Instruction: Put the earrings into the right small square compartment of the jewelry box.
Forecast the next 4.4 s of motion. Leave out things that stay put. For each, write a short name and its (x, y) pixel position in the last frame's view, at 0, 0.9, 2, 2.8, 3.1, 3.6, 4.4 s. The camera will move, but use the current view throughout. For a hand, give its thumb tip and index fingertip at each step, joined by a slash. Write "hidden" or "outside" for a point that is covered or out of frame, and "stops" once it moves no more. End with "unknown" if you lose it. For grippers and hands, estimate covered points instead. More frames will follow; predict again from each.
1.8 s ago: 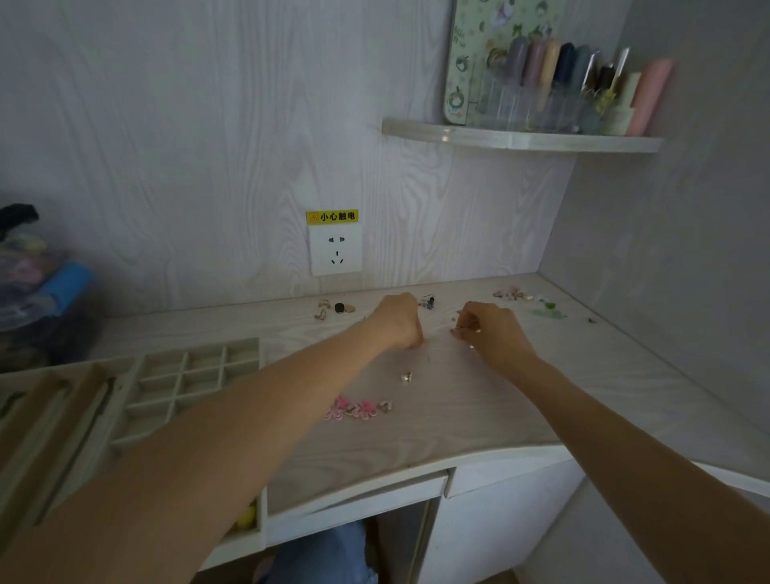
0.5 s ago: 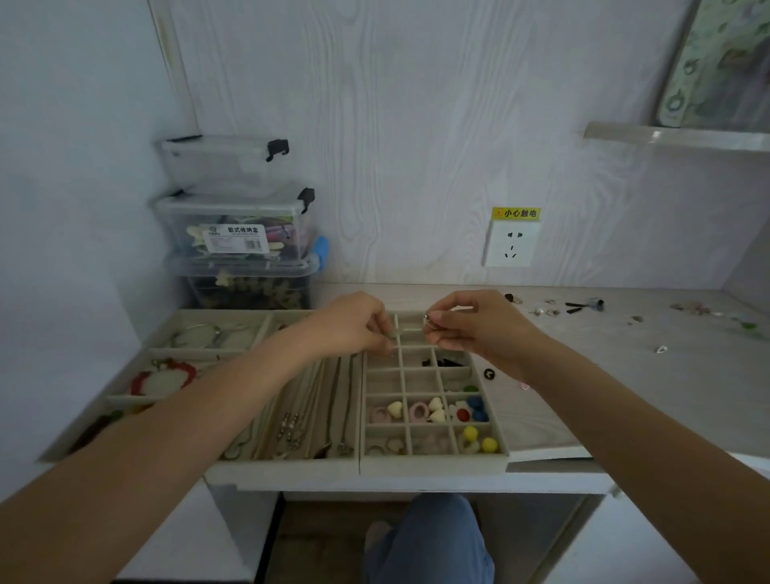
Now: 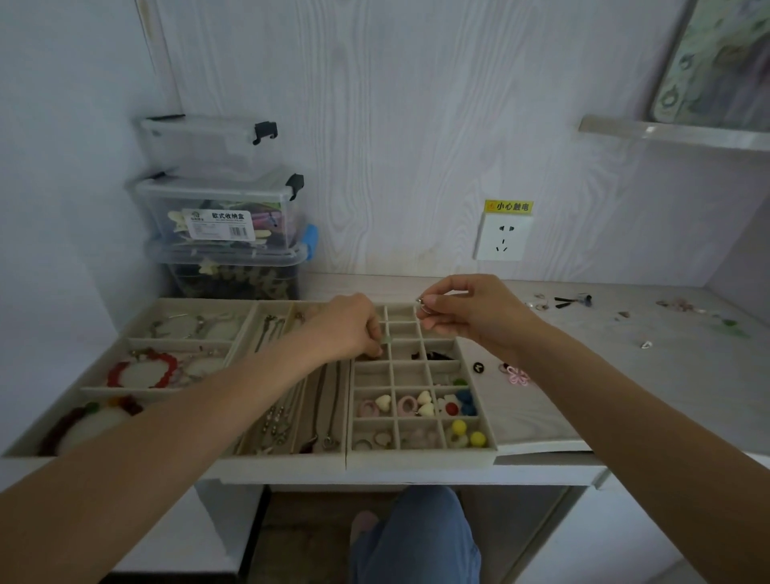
small silver earring: (420, 302) (419, 314) (420, 315) (422, 317) (428, 315) (420, 330) hidden
left hand: (384, 350)/(383, 342) (372, 329)/(375, 329) (375, 342)/(369, 337) (379, 336)/(372, 332) (375, 328)/(378, 327) (385, 339)/(385, 334) (367, 464)/(367, 377)
right hand: (424, 300)/(418, 302) (422, 309)/(416, 311) (426, 311)/(418, 313) (426, 313)/(419, 315) (430, 312)/(426, 314) (423, 333)/(417, 331) (373, 420)/(369, 412)

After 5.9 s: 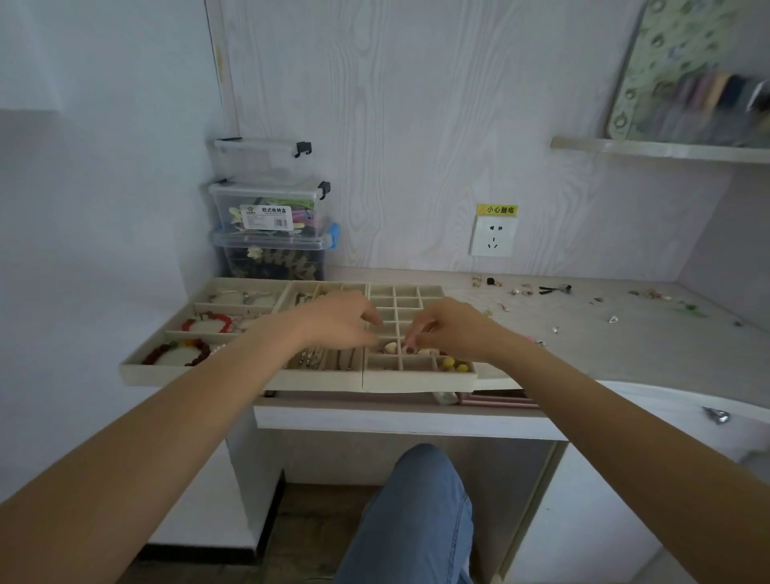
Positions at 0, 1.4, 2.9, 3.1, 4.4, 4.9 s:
black ribbon earring: (547, 290) (549, 295) (431, 298) (433, 302) (430, 317) (430, 316)
blue and white patterned earring: (567, 289) (566, 290) (455, 282) (448, 289) (439, 316) (443, 316)
left hand: (381, 338)/(385, 318) (542, 285)/(540, 280) (439, 291)/(437, 286) (436, 299)/(435, 294) (426, 303)/(432, 308) (415, 300)/(436, 314)
right hand: (407, 337)/(402, 341) (564, 295)/(561, 291) (460, 284)/(460, 283) (454, 288)/(454, 289) (440, 309)/(441, 306) (446, 300)/(440, 301)

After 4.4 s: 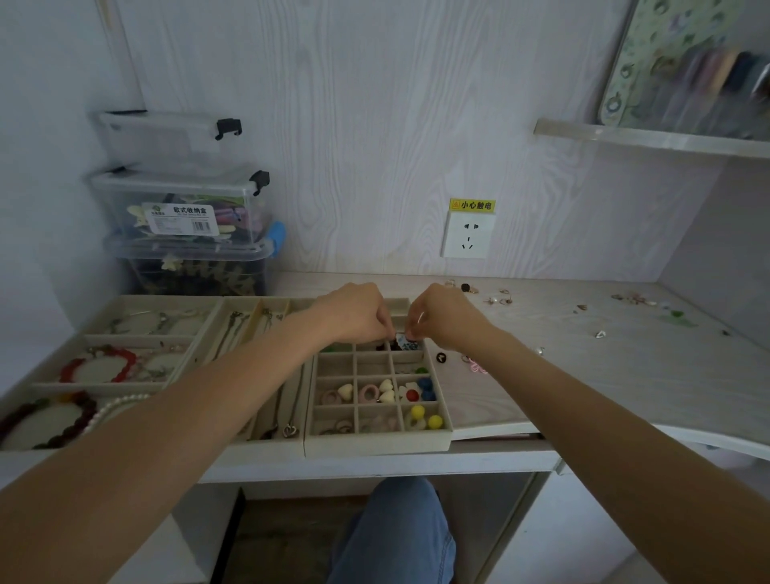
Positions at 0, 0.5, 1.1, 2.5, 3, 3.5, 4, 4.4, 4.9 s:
pale green drop earring: (680, 321) (680, 321) (680, 321) (680, 321) (652, 308) (616, 290) (570, 268) (444, 273) (361, 314)
left hand: (389, 328)/(397, 332) (375, 325)/(401, 340) (376, 328)/(403, 332) (612, 304)/(626, 300) (659, 314)/(659, 322) (649, 308)/(652, 302) (559, 250)/(565, 258) (421, 268)/(426, 270) (341, 316)/(341, 314)
right hand: (406, 333)/(407, 327) (413, 322)/(406, 322) (437, 330)/(404, 328) (691, 335)/(696, 329) (702, 321)/(689, 325) (672, 329)/(676, 331) (576, 280)/(575, 279) (461, 276)/(464, 282) (375, 311)/(374, 310)

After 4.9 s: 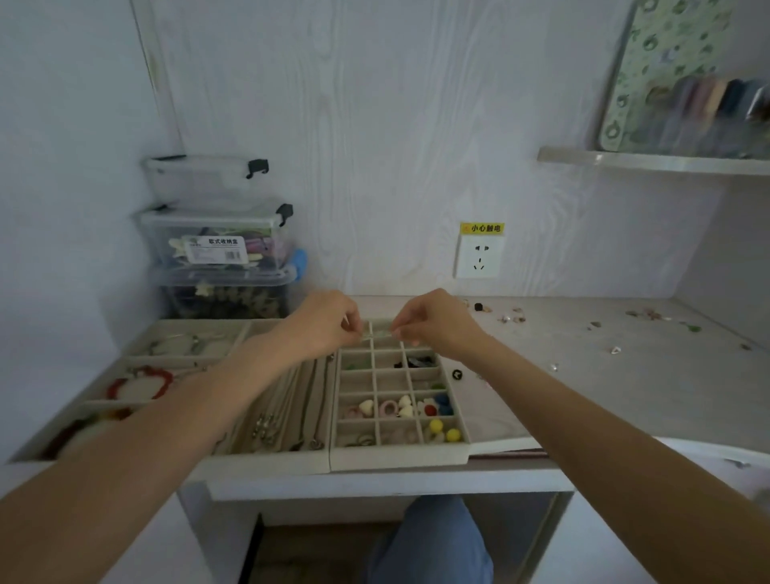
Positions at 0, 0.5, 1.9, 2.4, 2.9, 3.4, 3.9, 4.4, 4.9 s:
pale green drop earring: (379, 334) (362, 359) (356, 361) (357, 362) hidden hidden hidden hidden hidden
left hand: (361, 336)/(361, 334) (351, 348)/(355, 344) (321, 347)/(354, 354) (326, 350)/(357, 356) (328, 349)/(359, 353) (326, 351)/(360, 351) (342, 353)/(357, 348) (366, 371)/(357, 357) (359, 374)/(361, 348)
right hand: (393, 330)/(392, 329) (376, 348)/(366, 350) (368, 342)/(358, 343) (364, 345)/(356, 343) (371, 351)/(361, 354) (362, 352)/(357, 355) (365, 353)/(354, 353) (377, 352)/(360, 354) (375, 352)/(360, 354)

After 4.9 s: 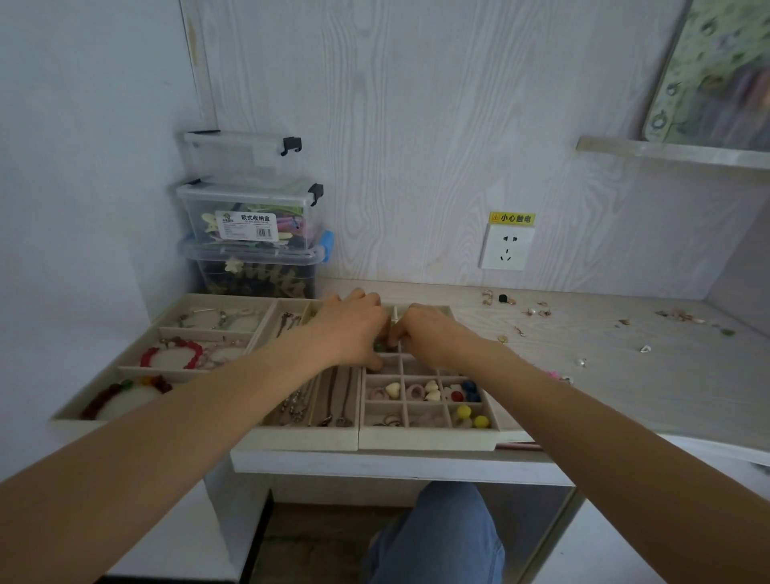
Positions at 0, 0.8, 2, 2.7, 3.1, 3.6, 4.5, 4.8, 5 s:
white flower earring with green bead: (717, 328) (717, 328) (717, 328) (717, 328) (717, 328) (715, 330) (617, 284) (526, 299) (489, 313)
left hand: (387, 357)/(388, 332) (357, 347)/(393, 359) (410, 307)/(415, 312) (668, 314)/(671, 304) (705, 323)/(712, 304) (710, 324)/(711, 322) (634, 305)/(611, 282) (522, 285)/(515, 297) (490, 316)/(477, 305)
right hand: (403, 336)/(386, 337) (405, 339)/(386, 339) (505, 311)/(467, 310) (746, 340)/(752, 317) (732, 338)/(728, 317) (735, 332)/(717, 336) (614, 279)/(621, 283) (524, 304)/(537, 300) (490, 320)/(491, 316)

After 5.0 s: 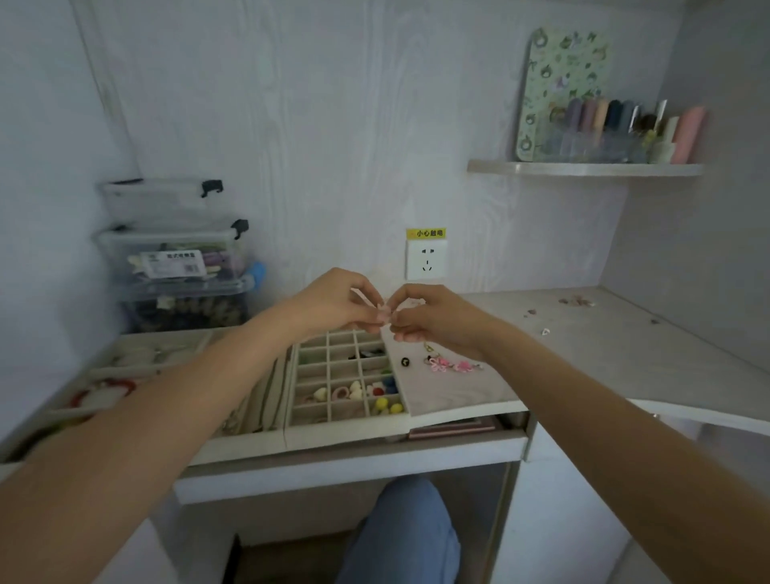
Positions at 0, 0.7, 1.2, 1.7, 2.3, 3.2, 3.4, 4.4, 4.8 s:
white flower earring with green bead: (387, 315) (361, 358) (371, 365) (373, 368) (374, 370) (373, 368) (372, 369) (374, 369) hidden
left hand: (388, 318)/(380, 311) (357, 354)/(359, 350) (368, 356)/(368, 353) (356, 353)/(369, 357) (350, 354)/(374, 359) (342, 357)/(373, 357) (339, 355)/(372, 358) (333, 346)/(364, 342) (470, 304)/(476, 312)
right hand: (388, 322)/(387, 317) (373, 351)/(372, 349) (376, 356)/(379, 353) (376, 359)/(379, 357) (377, 360)/(380, 356) (378, 358)/(385, 354) (376, 359)/(383, 351) (385, 320)/(388, 327) (514, 299)/(509, 305)

